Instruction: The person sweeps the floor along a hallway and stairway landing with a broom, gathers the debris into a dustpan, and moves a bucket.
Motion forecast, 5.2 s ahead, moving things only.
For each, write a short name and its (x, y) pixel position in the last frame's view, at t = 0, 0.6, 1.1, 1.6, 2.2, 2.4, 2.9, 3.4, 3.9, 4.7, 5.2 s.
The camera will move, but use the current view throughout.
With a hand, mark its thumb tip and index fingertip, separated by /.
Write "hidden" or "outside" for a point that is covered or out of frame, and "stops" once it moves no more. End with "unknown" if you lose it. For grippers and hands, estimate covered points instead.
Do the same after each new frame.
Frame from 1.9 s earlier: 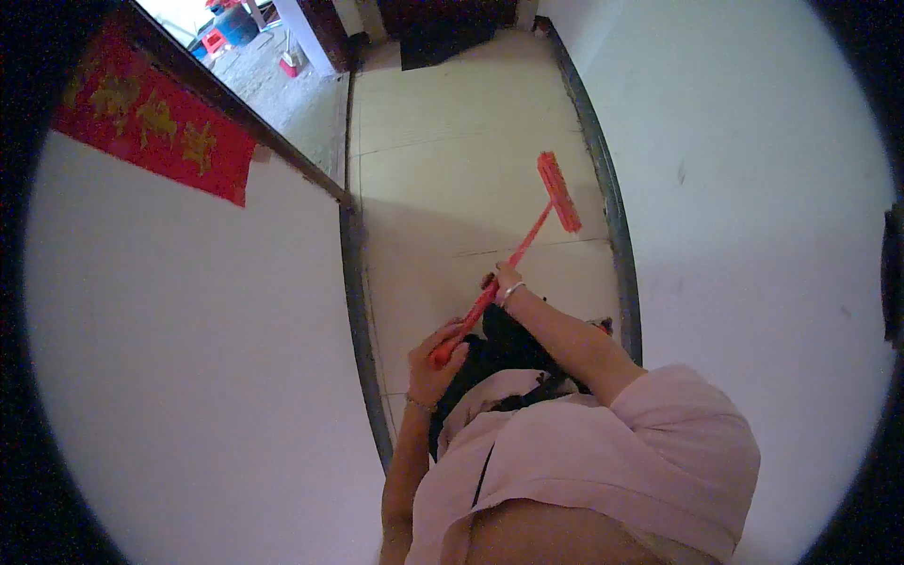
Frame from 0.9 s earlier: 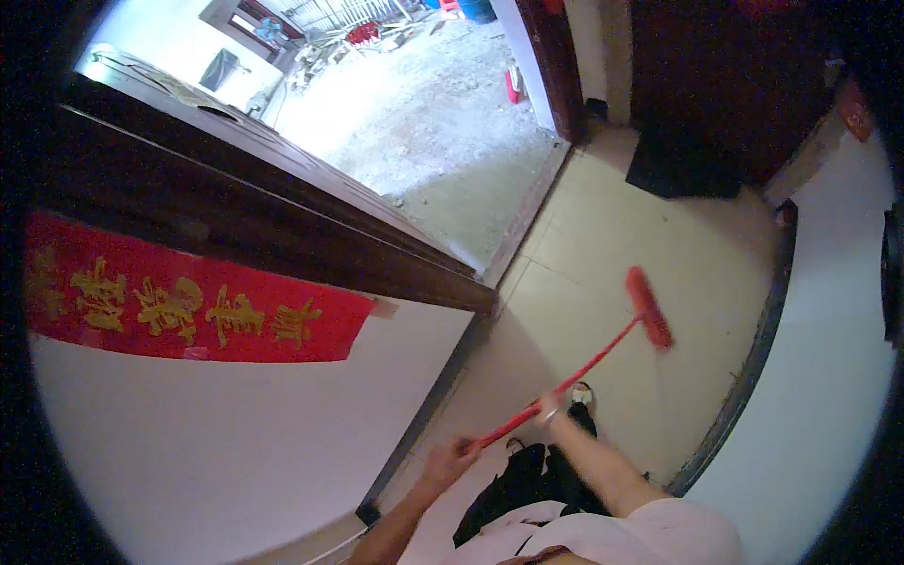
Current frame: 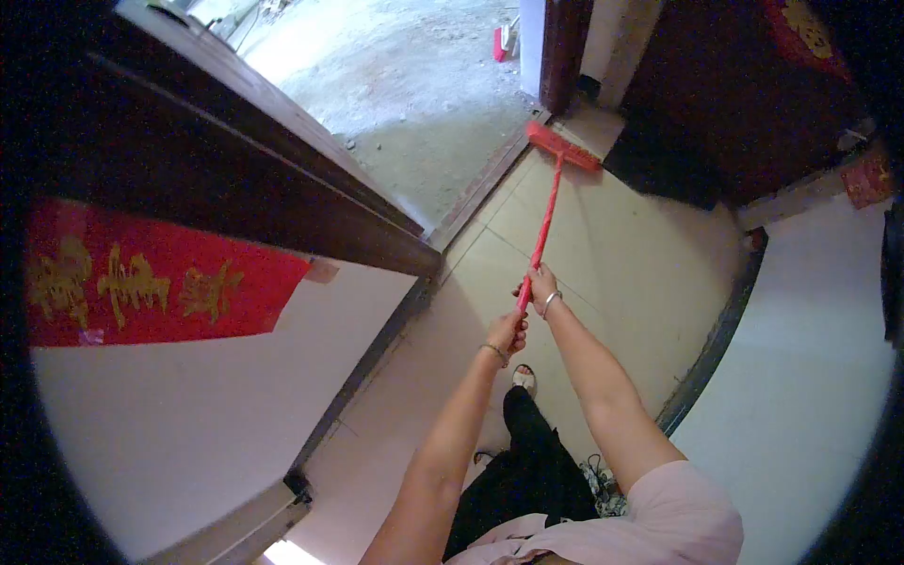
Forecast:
red broom: (545, 229) (551, 274) (531, 323) (499, 335) (584, 312) (656, 255) (574, 295) (444, 415) (596, 280) (604, 228) (596, 337)
left hand: (527, 312)/(533, 319) (542, 415)/(555, 416) (530, 438)/(533, 442) (514, 442)/(522, 439) (575, 443)/(573, 441) (636, 344)/(628, 329) (540, 379)/(539, 372) (429, 504)/(430, 499) (550, 369)/(545, 357) (594, 351)/(590, 350) (574, 475)/(576, 460)
right hand: (533, 270)/(535, 269) (528, 359)/(528, 354) (525, 364)/(523, 363) (500, 355)/(503, 354) (574, 355)/(572, 360) (648, 268)/(647, 267) (555, 330)/(551, 334) (438, 443)/(441, 439) (598, 291)/(597, 292) (586, 280)/(581, 289) (574, 383)/(573, 384)

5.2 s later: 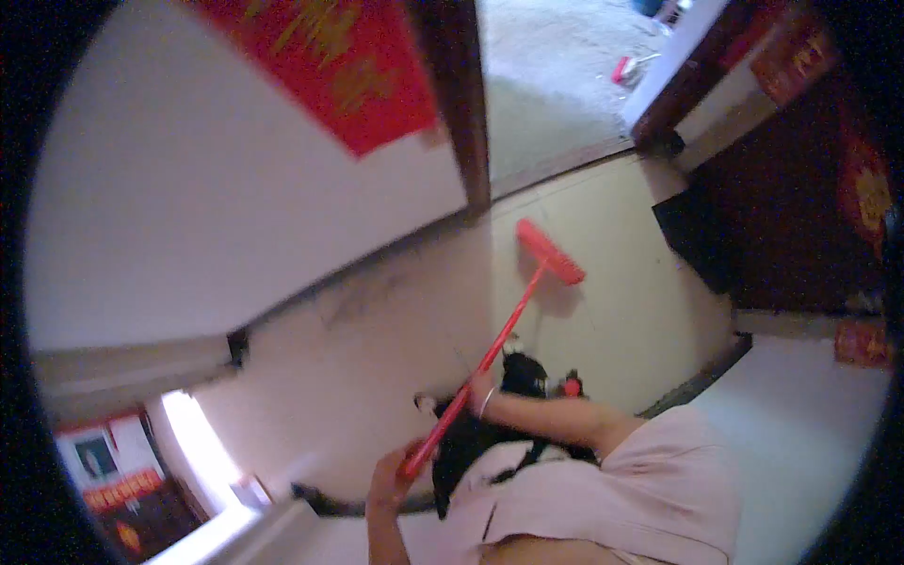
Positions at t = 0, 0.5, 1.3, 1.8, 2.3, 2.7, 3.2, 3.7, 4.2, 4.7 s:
red broom: (510, 323) (342, 437) (299, 409) (209, 409) (222, 414) (196, 450) (184, 458) (186, 433) (177, 466) (188, 454)
left hand: (408, 451)/(422, 441) (279, 497)/(280, 494) (256, 450)/(257, 441) (176, 466)/(180, 465) (191, 441)/(196, 437) (178, 489)/(181, 488) (173, 492)/(175, 490) (167, 473)/(170, 471) (164, 513)/(165, 512) (161, 473)/(164, 472)
right hand: (468, 373)/(466, 374) (362, 424)/(361, 427) (329, 404)/(334, 403) (218, 432)/(222, 431) (252, 401)/(253, 402) (220, 456)/(221, 458) (201, 459)/(203, 459) (215, 438)/(218, 436) (198, 488)/(201, 486) (218, 441)/(218, 443)

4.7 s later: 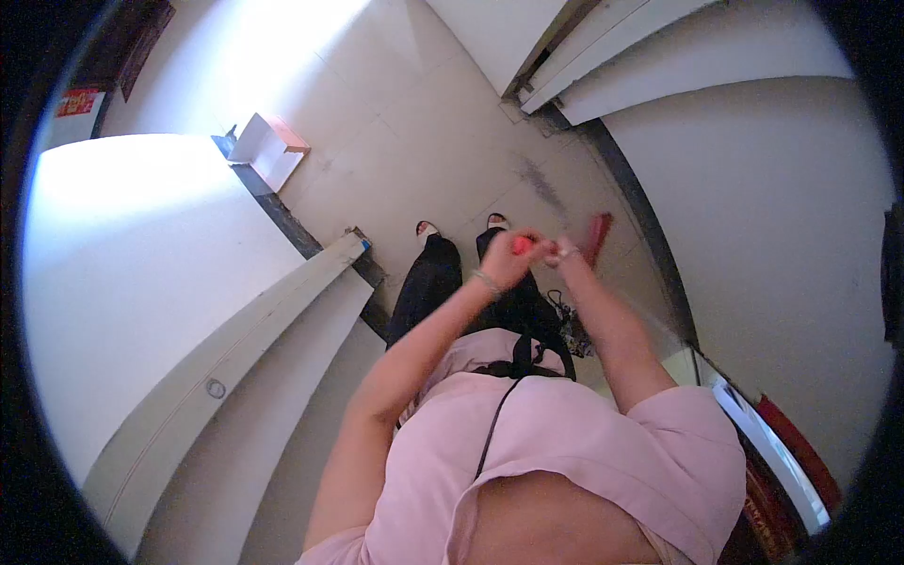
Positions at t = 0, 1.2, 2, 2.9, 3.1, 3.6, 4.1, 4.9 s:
red broom: (565, 247) (447, 231) outside (279, 235) (266, 225) (262, 81) outside outside
left hand: (540, 247)/(539, 244) (372, 228)/(376, 229) unknown
right hand: (539, 226)/(534, 225) (462, 215)/(455, 213) outside (324, 167)/(316, 191) (305, 152)/(295, 168) (298, 4)/(292, 8) outside unknown

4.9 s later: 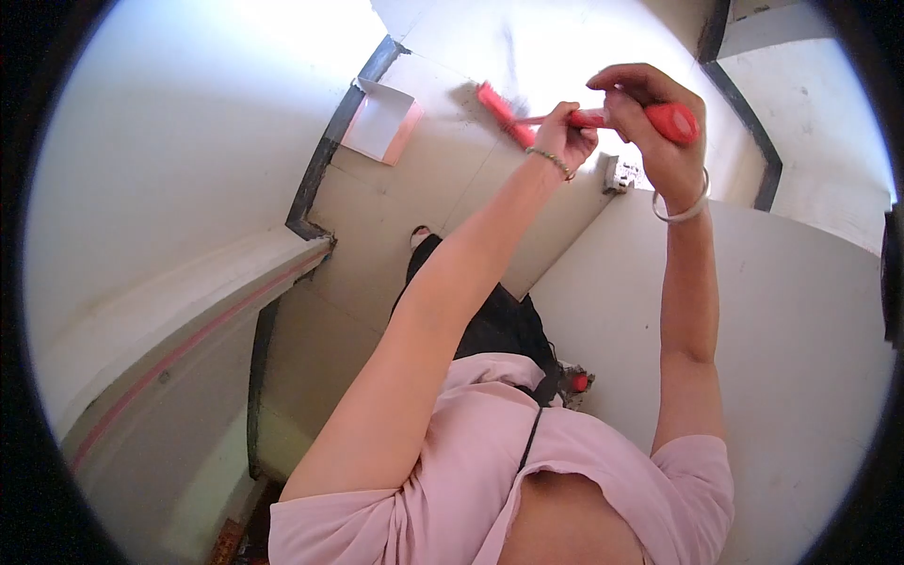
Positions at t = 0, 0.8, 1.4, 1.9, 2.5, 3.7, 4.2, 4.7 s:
red broom: (554, 120) outside outside outside (477, 63) outside outside outside
left hand: (577, 104)/(577, 112) (422, 93)/(425, 101) (462, 297)/(468, 299) (403, 215)/(400, 215) (502, 76)/(517, 82) (574, 0)/(579, 4) outside (419, 16)/(426, 17)
right hand: (622, 103)/(603, 89) outside outside unknown

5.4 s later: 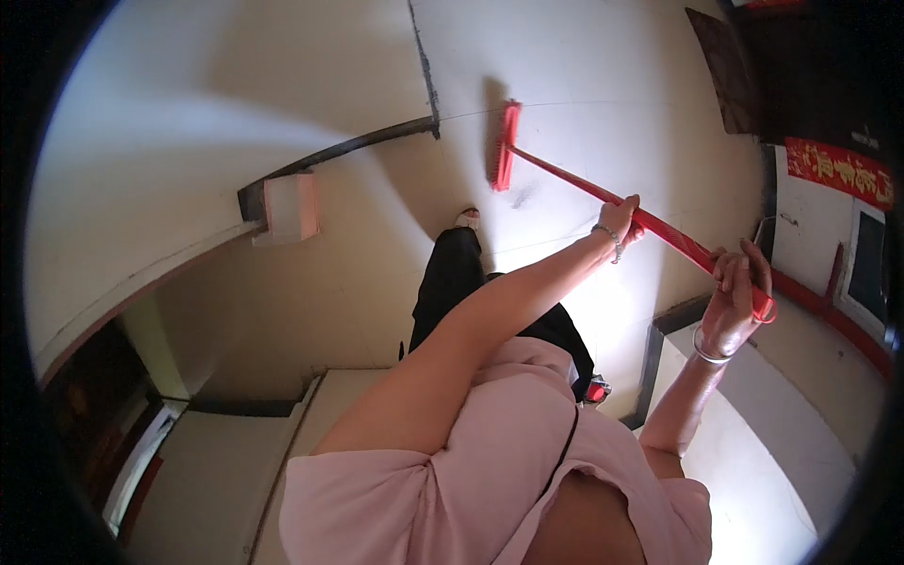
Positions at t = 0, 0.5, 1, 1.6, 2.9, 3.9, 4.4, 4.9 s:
red broom: (582, 184) (590, 168) (756, 226) (613, 321) (686, 180) (727, 210) (715, 234) (700, 115)
left hand: (641, 195)/(642, 214) (618, 175)/(620, 191) (744, 272)/(759, 250) (655, 326)/(656, 323) (733, 108)/(724, 107) (781, 191)/(779, 190) (756, 200)/(750, 194) (746, 78)/(745, 79)
right hand: (751, 260)/(752, 239) (724, 223)/(723, 206) (771, 284)/(797, 259) (581, 307)/(583, 308) (658, 147)/(652, 146) (705, 172)/(700, 162) (685, 210)/(683, 210) (658, 98)/(655, 97)

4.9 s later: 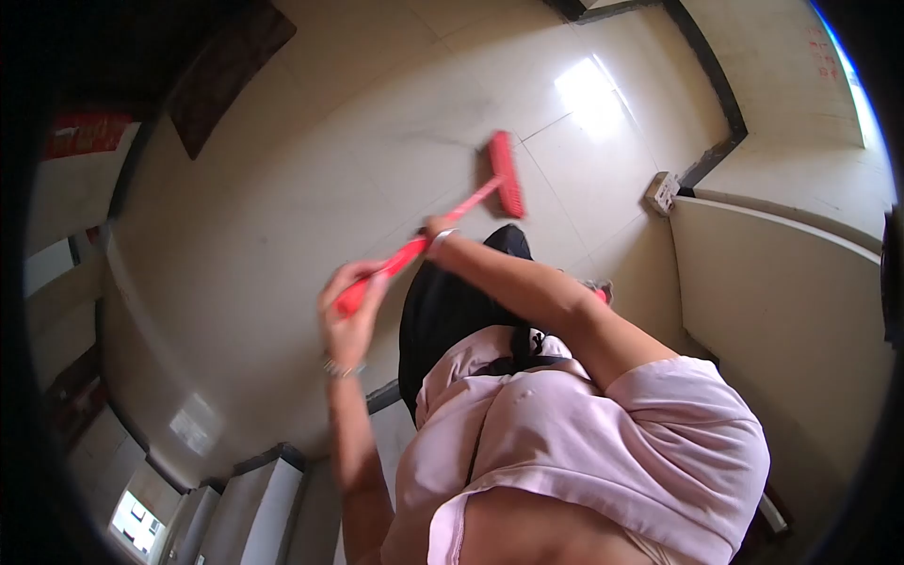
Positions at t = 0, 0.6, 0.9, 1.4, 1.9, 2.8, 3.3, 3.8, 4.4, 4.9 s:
red broom: (455, 213) (400, 253) (559, 312) (504, 305) (354, 298) (545, 304) (508, 263) (520, 238) (599, 196) (686, 283)
left hand: (387, 278)/(386, 272) (293, 394)/(288, 380) (494, 351)/(495, 345) (460, 350)/(460, 343) (309, 418)/(312, 412) (515, 319)/(518, 315) (414, 424)/(422, 419) (446, 327)/(444, 319) (477, 232)/(481, 234) (707, 277)/(703, 272)
right hand: (430, 224)/(428, 225) (354, 280)/(364, 274) (533, 288)/(528, 290) (470, 291)/(465, 290) (325, 306)/(327, 304) (509, 275)/(506, 273) (436, 214)/(436, 213) (454, 225)/(454, 223) (520, 156)/(518, 160) (648, 262)/(648, 261)

